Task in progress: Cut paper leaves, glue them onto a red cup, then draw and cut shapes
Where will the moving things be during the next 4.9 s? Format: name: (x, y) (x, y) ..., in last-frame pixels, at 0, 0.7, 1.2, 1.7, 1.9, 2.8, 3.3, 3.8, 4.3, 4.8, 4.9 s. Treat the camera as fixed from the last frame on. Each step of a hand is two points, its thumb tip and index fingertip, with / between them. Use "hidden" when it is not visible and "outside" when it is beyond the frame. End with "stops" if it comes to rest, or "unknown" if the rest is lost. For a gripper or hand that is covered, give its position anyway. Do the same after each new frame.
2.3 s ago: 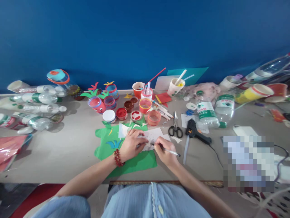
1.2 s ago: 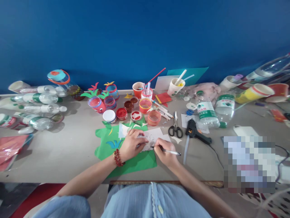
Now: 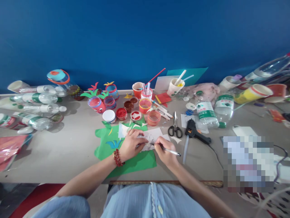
slim black-tipped pen: (169, 151) (169, 151) (169, 150) (169, 151) (169, 151) (170, 151) (170, 151) (170, 152) (170, 152) (175, 147) (179, 146)
right hand: (157, 143)/(158, 149) (158, 143)/(158, 149) (157, 143)/(158, 149) (158, 144)/(159, 149) (158, 144)/(159, 149) (159, 145)/(160, 151) (158, 145)/(160, 151) (158, 145)/(160, 151) (158, 145)/(160, 151) (161, 138)/(160, 137) (165, 136)/(162, 134)

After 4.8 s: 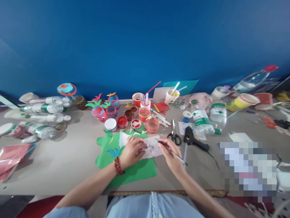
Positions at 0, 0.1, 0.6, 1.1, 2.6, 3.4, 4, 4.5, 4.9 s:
slim black-tipped pen: (173, 153) (176, 151) (177, 148) (179, 128) (169, 118) stops
white paper piece with red emblem: (151, 147) (151, 147) (151, 147) (151, 147) (149, 148) (149, 151) (149, 152) (151, 152) (151, 153)
right hand: (161, 145)/(159, 143) (164, 143)/(161, 141) (172, 142)/(165, 138) (178, 129)/(170, 124) (159, 156)/(150, 146) (155, 154)/(152, 149) stops

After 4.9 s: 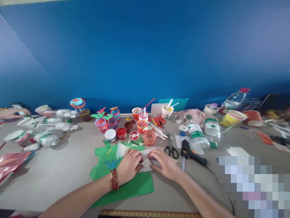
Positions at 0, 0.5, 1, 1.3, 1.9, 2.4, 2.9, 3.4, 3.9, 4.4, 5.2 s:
white marker: hidden hidden hidden hidden (160, 136) (160, 130) (170, 149) (156, 157) (159, 160) (160, 164) (166, 153)
orange marker cap: hidden hidden hidden hidden hidden hidden (154, 151) (143, 164) (145, 167) (146, 171) hidden
left hand: (144, 165)/(142, 163) (144, 162)/(141, 162) (144, 162)/(141, 163) (143, 163)/(142, 163) (141, 165)/(143, 162) (141, 165)/(144, 161) (142, 162)/(142, 150) (144, 166)/(143, 167) (148, 171)/(144, 172) (146, 173)/(141, 181) (133, 149)/(131, 151)
right hand: (151, 165)/(150, 160) (151, 164)/(149, 157) (152, 164)/(148, 158) (152, 166)/(148, 159) (164, 138)/(163, 138) (162, 133)/(163, 133) (171, 147)/(171, 148) (148, 156)/(152, 161) (149, 155)/(150, 165) (159, 151)/(159, 162) (159, 148)/(159, 156)

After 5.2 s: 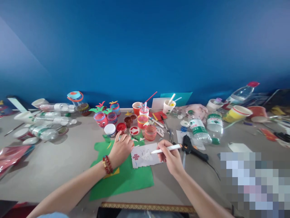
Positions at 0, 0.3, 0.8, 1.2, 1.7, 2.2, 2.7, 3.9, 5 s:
white marker: (167, 149) (164, 150) (164, 150) (162, 152) (158, 156) (157, 158) stops
left hand: (133, 145)/(131, 146) (133, 144)/(131, 145) (137, 151)/(138, 148) (140, 163)/(143, 161) (141, 167)/(144, 162) stops
right hand: (160, 143)/(160, 152) (156, 145)/(157, 153) (156, 145)/(157, 153) (154, 151)/(155, 154) (152, 157)/(152, 161) stops

